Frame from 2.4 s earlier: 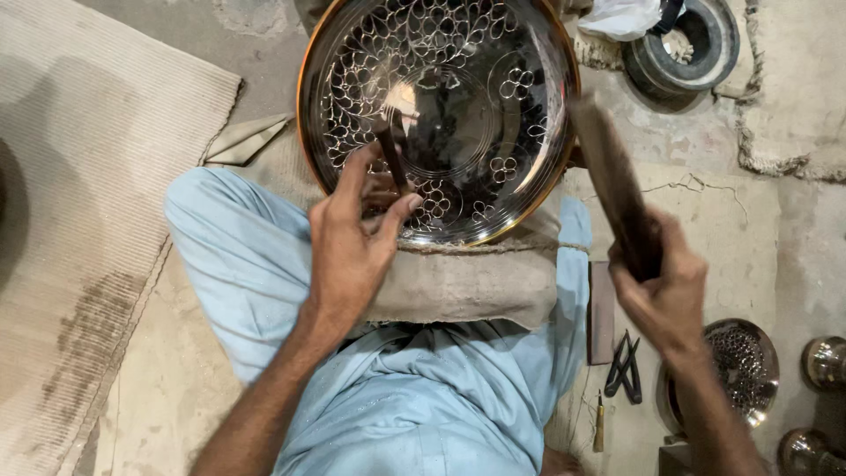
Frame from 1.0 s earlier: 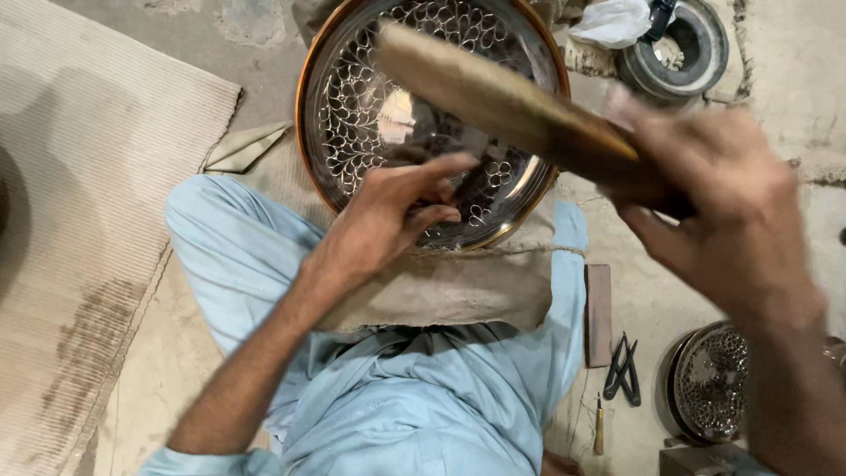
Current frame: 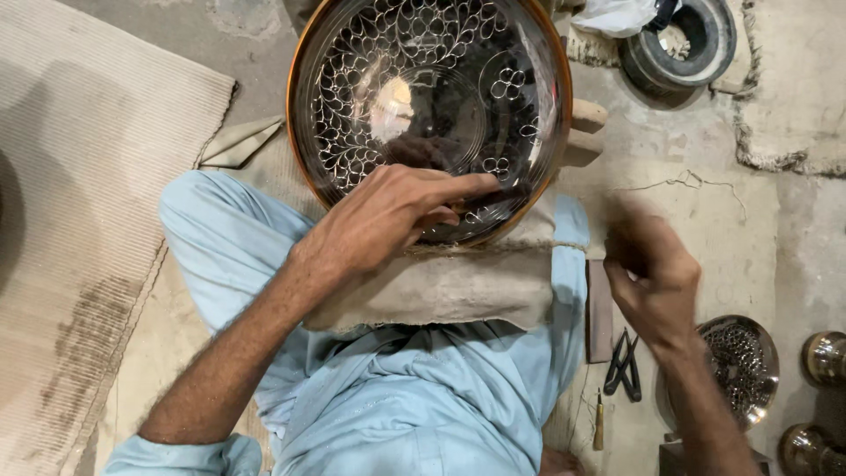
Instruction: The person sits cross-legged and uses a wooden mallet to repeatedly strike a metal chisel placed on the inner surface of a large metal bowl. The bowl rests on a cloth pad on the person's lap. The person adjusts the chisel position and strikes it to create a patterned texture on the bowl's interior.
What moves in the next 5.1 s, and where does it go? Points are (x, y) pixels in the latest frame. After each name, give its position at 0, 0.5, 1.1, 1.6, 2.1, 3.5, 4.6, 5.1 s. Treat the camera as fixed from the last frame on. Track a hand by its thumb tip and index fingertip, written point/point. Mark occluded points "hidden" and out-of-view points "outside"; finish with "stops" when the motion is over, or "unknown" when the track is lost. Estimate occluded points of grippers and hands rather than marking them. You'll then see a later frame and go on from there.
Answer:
wooden mallet stick: (632, 238) (596, 168) (578, 93) (563, 109) (571, 128) (601, 258) (706, 170) (615, 161)
dark metal chisel: (482, 200) (448, 180) (393, 180) (395, 183) (424, 170) (489, 204) (473, 188) (420, 166)
left hand: (442, 220)/(492, 185) (440, 208)/(454, 152) (425, 198)/(384, 164) (429, 204)/(393, 172) (437, 204)/(418, 149) (455, 225)/(514, 186) (444, 217)/(484, 169) (435, 198)/(412, 141)
right hand: (612, 252)/(619, 211) (626, 228)/(629, 173) (636, 132)/(611, 49) (609, 117)/(540, 52) (643, 156)/(590, 91) (607, 298)/(631, 251) (635, 224)/(669, 197) (644, 187)/(616, 121)

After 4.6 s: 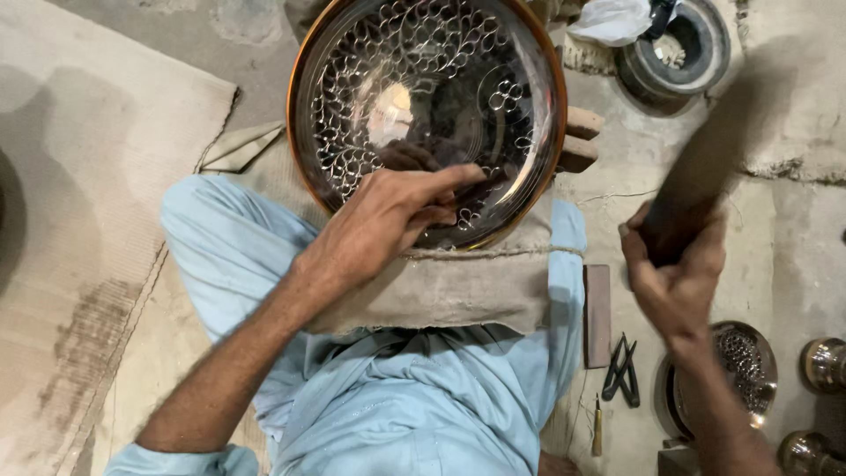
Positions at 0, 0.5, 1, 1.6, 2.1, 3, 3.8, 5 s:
wooden mallet stick: (701, 172) (611, 163) (606, 52) (605, 61) (615, 83) (608, 227) (627, 272) (619, 257)
dark metal chisel: (472, 189) (419, 168) (401, 176) (410, 169) (431, 173) (495, 211) (473, 194) (493, 204)
left hand: (443, 218)/(482, 170) (434, 199)/(412, 143) (430, 202)/(392, 150) (432, 202)/(406, 149) (437, 209)/(425, 160) (445, 249)/(495, 202) (450, 216)/(496, 175) (435, 214)/(493, 190)
right hand: (631, 226)/(665, 199) (641, 189)/(612, 124) (629, 103)/(597, 10) (627, 115)/(593, 17) (630, 144)/(632, 58) (627, 244)/(643, 219) (597, 298)/(615, 280) (583, 266)/(602, 257)

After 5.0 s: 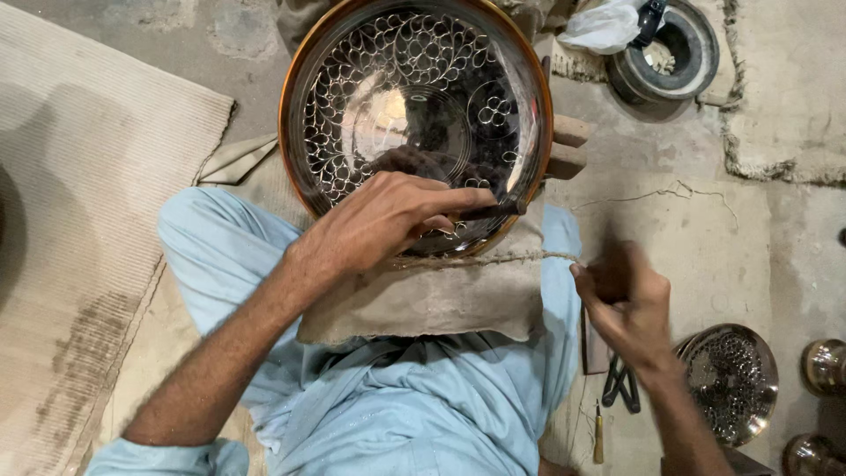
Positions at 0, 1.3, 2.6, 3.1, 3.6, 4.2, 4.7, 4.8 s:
wooden mallet stick: (612, 262) (527, 83) (521, 127) (554, 140) (560, 150) (602, 157) (623, 220) (625, 253)
dark metal chisel: (484, 213) (410, 182) (400, 191) (427, 187) (437, 182) (467, 196) (474, 213) (476, 211)
left hand: (428, 224)/(484, 199) (423, 213)/(397, 161) (423, 211)/(393, 177) (431, 216)/(416, 161) (430, 215)/(428, 160) (436, 226)/(468, 182) (416, 243)/(482, 196) (431, 243)/(480, 194)
right hand: (577, 271)/(596, 263) (563, 151)/(556, 57) (587, 137)/(513, 82) (627, 166)/(583, 99) (629, 178)/(603, 124) (617, 221)/(631, 174) (604, 250)/(625, 221) (590, 262)/(593, 250)

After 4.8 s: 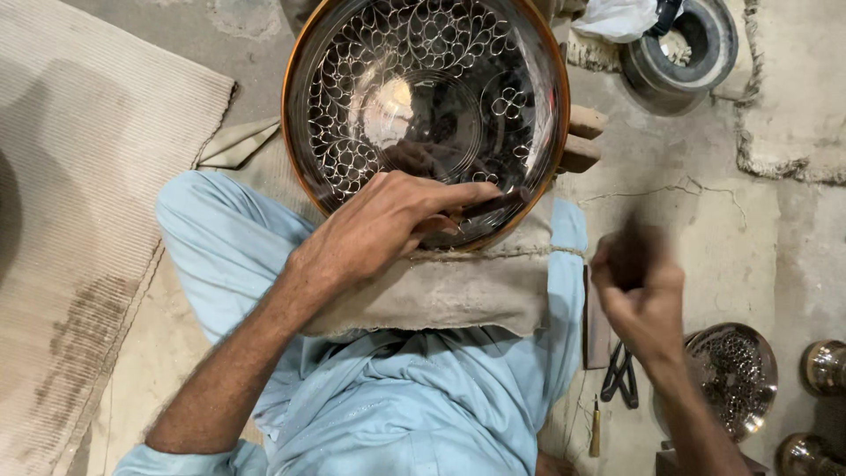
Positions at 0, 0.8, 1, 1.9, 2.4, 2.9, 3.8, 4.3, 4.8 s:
wooden mallet stick: (634, 251) (638, 258) (706, 251) (606, 136) (580, 121) (579, 92) (572, 76) (609, 63) (676, 92)
dark metal chisel: (486, 205) (506, 211) (510, 208) (449, 169) (420, 163) (398, 167) (406, 160) (428, 158) (458, 168)
left hand: (439, 237)/(492, 188) (474, 212)/(518, 197) (464, 205)/(507, 194) (432, 197)/(443, 138) (419, 196)/(406, 141) (423, 193)/(381, 140) (428, 192)/(394, 141) (438, 191)/(418, 136) (445, 202)/(454, 143)
right hand: (598, 259)/(602, 247) (604, 263)/(628, 244) (620, 256)/(645, 240) (657, 174)/(639, 106) (642, 144)/(609, 72) (651, 121)/(587, 30) (629, 111)/(607, 69) (633, 125)/(628, 32) (637, 165)/(664, 95)

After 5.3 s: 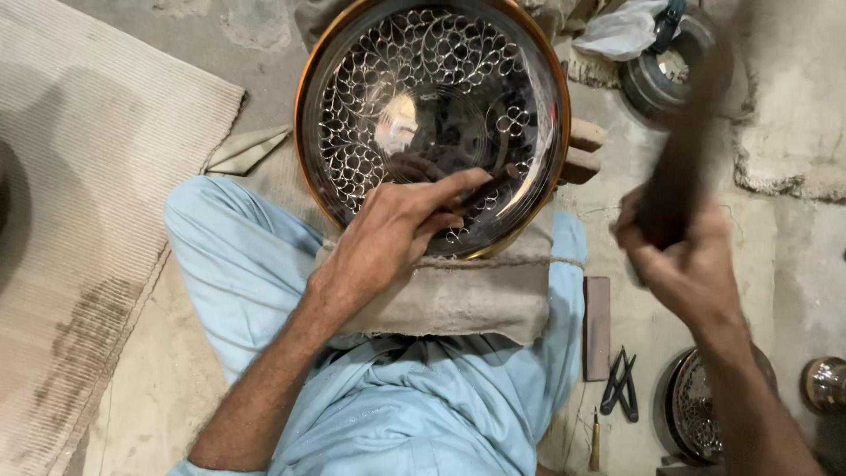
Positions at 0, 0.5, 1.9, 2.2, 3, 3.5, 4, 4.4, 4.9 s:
wooden mallet stick: (681, 165) (660, 200) (667, 197) (592, 191) (574, 72) (520, 38) (566, 101) (575, 104) (623, 92)
dark metal chisel: (478, 193) (478, 195) (483, 186) (478, 176) (406, 147) (389, 160) (381, 165) (387, 170) (396, 156)
left hand: (454, 222)/(486, 168) (447, 224)/(479, 175) (447, 197)/(493, 173) (437, 187)/(488, 155) (425, 176)/(402, 124) (416, 178)/(386, 148) (412, 178)/(364, 140) (415, 181)/(380, 153) (423, 179)/(390, 137)
right hand: (620, 228)/(626, 207) (602, 239)/(610, 219) (603, 234)/(631, 207) (611, 238)/(617, 187) (626, 144)/(610, 61) (603, 99)/outside (612, 116)/(525, 57) (590, 97)/(490, 64) (626, 93)/(532, 53)

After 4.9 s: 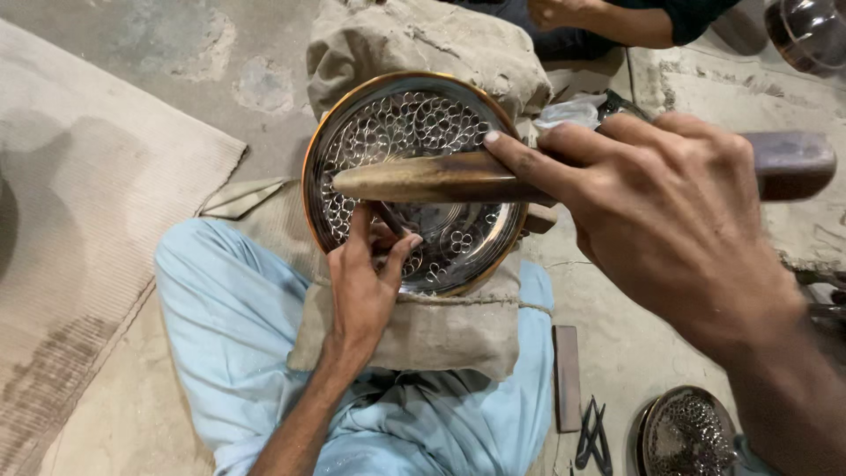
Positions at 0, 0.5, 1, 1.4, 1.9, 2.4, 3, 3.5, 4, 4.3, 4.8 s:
wooden mallet stick: (568, 175) (569, 189) (564, 158) (561, 208) (566, 218) (577, 245) (575, 258) (623, 253) (615, 173) (583, 127) (488, 131)
dark metal chisel: (390, 219) (407, 219) (418, 221) (428, 222) (438, 221) (445, 223) (455, 227) (457, 233) (437, 211) (416, 204) (384, 217)
left hand: (412, 239)/(385, 203) (424, 244)/(406, 193) (423, 250)/(411, 203) (420, 250)/(424, 198) (423, 253)/(434, 200) (431, 253)/(447, 201) (436, 251)/(473, 222) (421, 243)/(468, 220) (423, 238)/(434, 189) (411, 234)/(406, 184) (408, 233)/(384, 209)
right hand: (571, 175)/(502, 145) (578, 198)/(533, 160) (609, 217)/(605, 140) (588, 234)/(558, 190) (597, 253)/(576, 197) (603, 287)/(586, 226) (591, 300)/(600, 244) (590, 277)/(620, 252) (601, 233)/(631, 178) (597, 202)/(608, 126) (555, 166)/(518, 93)

